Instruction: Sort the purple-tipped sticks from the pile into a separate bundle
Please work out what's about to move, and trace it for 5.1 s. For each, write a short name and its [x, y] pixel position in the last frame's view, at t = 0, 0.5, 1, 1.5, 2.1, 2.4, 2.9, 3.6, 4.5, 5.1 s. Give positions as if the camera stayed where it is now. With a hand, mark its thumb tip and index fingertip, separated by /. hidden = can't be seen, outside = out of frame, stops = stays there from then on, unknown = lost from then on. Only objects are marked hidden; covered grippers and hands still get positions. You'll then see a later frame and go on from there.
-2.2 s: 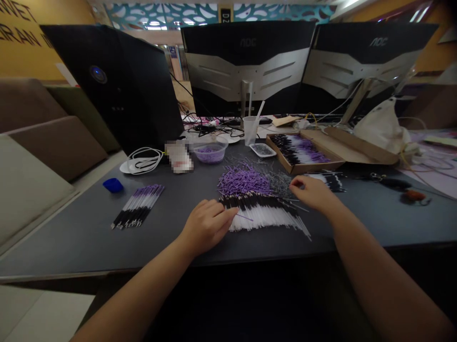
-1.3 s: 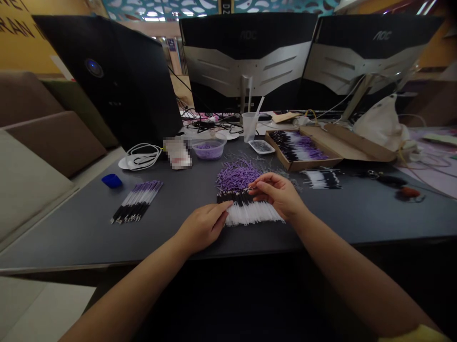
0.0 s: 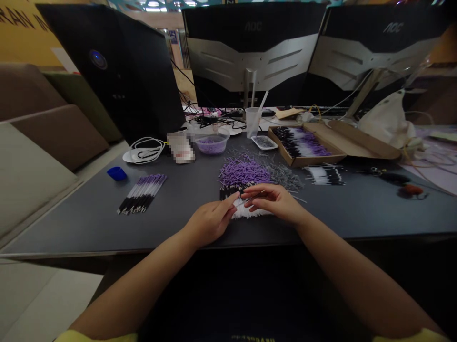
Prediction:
purple-tipped stick: [239, 198] [243, 193] [213, 186] [143, 172] hidden hidden hidden hidden hidden hidden
left hand: [234, 212]/[242, 194] [227, 200]/[227, 198] [198, 174]/[192, 171] [147, 169]/[147, 169] [145, 173]/[146, 171] [189, 183]/[189, 182] [222, 206]/[215, 209] [239, 212]/[231, 191] [220, 205]/[215, 209] [220, 205]/[215, 207]
right hand: [254, 202]/[247, 193] [264, 185]/[261, 185] [251, 201]/[249, 201] [252, 199]/[251, 202] [253, 196]/[252, 200] [264, 182]/[264, 186] [281, 183]/[279, 183] [289, 207]/[301, 211] [254, 173]/[251, 166] [248, 173]/[243, 171]

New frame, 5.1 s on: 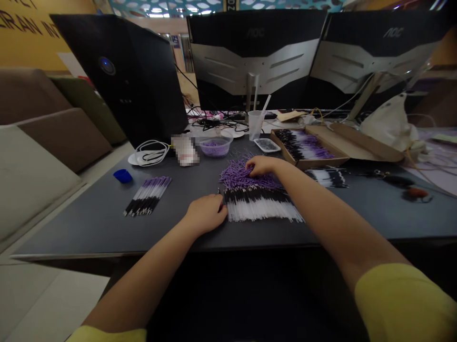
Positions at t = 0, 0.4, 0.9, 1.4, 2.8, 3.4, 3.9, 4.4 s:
purple-tipped stick: hidden hidden hidden [221, 202] [232, 196] [239, 205] [245, 208] [245, 216]
left hand: [225, 207]/[220, 210] [224, 206]/[219, 210] [223, 207]/[219, 210] [224, 207]/[218, 211] [231, 198]/[234, 191] [235, 209]/[237, 207] [236, 214]/[245, 208] [237, 218]/[241, 217]
right hand: [252, 175]/[246, 173] [262, 174]/[256, 172] [274, 176]/[270, 176] [278, 181]/[274, 182] [264, 197]/[258, 195] [255, 206]/[249, 208] [257, 210]/[250, 212] [257, 218]/[254, 223]

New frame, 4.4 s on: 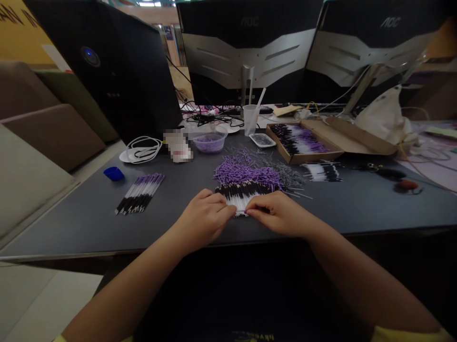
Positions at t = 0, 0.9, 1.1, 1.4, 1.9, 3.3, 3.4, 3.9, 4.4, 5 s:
purple-tipped stick: [238, 212] [234, 211] [235, 211] [236, 212] [237, 211] [238, 197] [239, 197] [240, 194] [240, 191] [238, 196]
left hand: [229, 214]/[234, 213] [226, 212]/[228, 213] [228, 214]/[228, 215] [230, 215]/[231, 214] [231, 210]/[235, 208] [227, 206]/[239, 196] [227, 206]/[239, 196] [230, 206]/[239, 193] [230, 205]/[238, 189] [231, 206]/[238, 195]
right hand: [249, 213]/[247, 219] [285, 188]/[283, 191] [303, 188]/[300, 190] [298, 197]/[300, 199] [296, 192]/[293, 192] [261, 182]/[263, 180] [260, 183]/[262, 181] [261, 184]/[263, 182] [263, 184]/[263, 182] [252, 196]/[247, 189]

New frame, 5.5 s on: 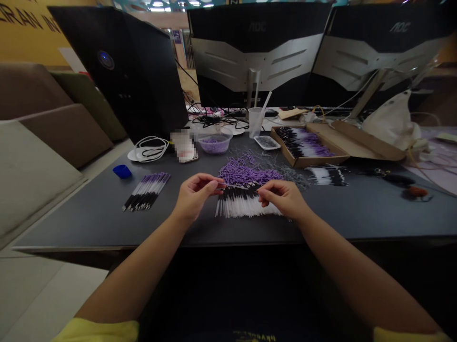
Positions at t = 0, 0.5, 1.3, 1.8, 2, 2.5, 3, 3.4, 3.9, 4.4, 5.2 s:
purple-tipped stick: [234, 186] [172, 183] [142, 180] hidden hidden hidden hidden hidden hidden hidden hidden
purple-tipped stick: hidden hidden hidden hidden hidden hidden hidden [218, 196] [217, 197] [219, 192] [231, 196]
left hand: [219, 182]/[217, 181] [166, 150]/[164, 148] [151, 173]/[150, 170] [150, 182]/[143, 181] [151, 182]/[146, 182] [149, 177]/[144, 182] [218, 198]/[209, 201] [216, 202]/[211, 204] [213, 199]/[211, 202] [215, 194]/[221, 192] [227, 200]/[229, 197]
right hand: [259, 192]/[260, 194] [257, 190]/[256, 190] [258, 190]/[258, 194] [263, 185]/[262, 189] [263, 185]/[262, 189] [272, 177]/[270, 181] [285, 186]/[281, 186] [281, 191]/[282, 194] [283, 186]/[284, 187] [281, 186]/[273, 174] [270, 204]/[264, 202]

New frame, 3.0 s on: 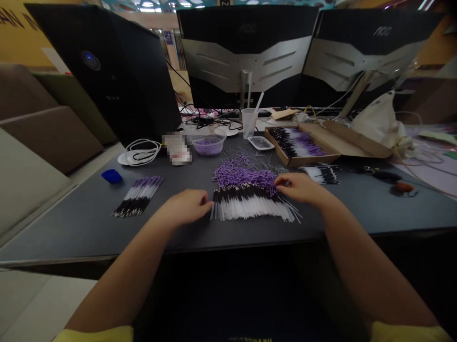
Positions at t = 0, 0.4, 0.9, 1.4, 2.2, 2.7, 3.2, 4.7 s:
purple-tipped stick: hidden [213, 199] [212, 200] [214, 195] [225, 199] [233, 218] [239, 219] [232, 205]
left hand: [213, 201]/[204, 205] [211, 205]/[206, 208] [208, 202]/[206, 205] [209, 197]/[216, 195] [221, 203]/[223, 200] [236, 220]/[238, 219] [237, 225]/[240, 224] [222, 207]/[228, 206]
right hand: [280, 186]/[276, 186] [275, 192]/[277, 195] [278, 186]/[278, 187] [275, 186]/[267, 175] [265, 205]/[259, 203] [254, 205]/[256, 205] [250, 210]/[247, 211] [280, 184]/[275, 184]

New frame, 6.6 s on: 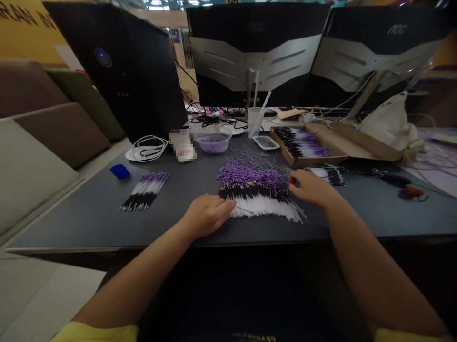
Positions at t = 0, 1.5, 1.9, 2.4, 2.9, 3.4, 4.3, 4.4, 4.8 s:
purple-tipped stick: [239, 208] [242, 198] [242, 199] [242, 196] [237, 199] [242, 189] [187, 191] [182, 191] [166, 192]
left hand: [230, 209]/[233, 204] [231, 209]/[240, 198] [232, 209]/[240, 198] [233, 209]/[241, 196] [230, 205]/[235, 199] [221, 193]/[222, 191] [188, 171]/[190, 167] [184, 174]/[187, 172] [173, 185]/[170, 186]
right hand: [291, 185]/[291, 186] [265, 184]/[264, 183] [267, 183]/[266, 182] [253, 198]/[247, 190] [256, 196]/[257, 191] [268, 190]/[269, 192] [252, 208]/[253, 214] [252, 208]/[254, 214] [257, 203]/[259, 208]

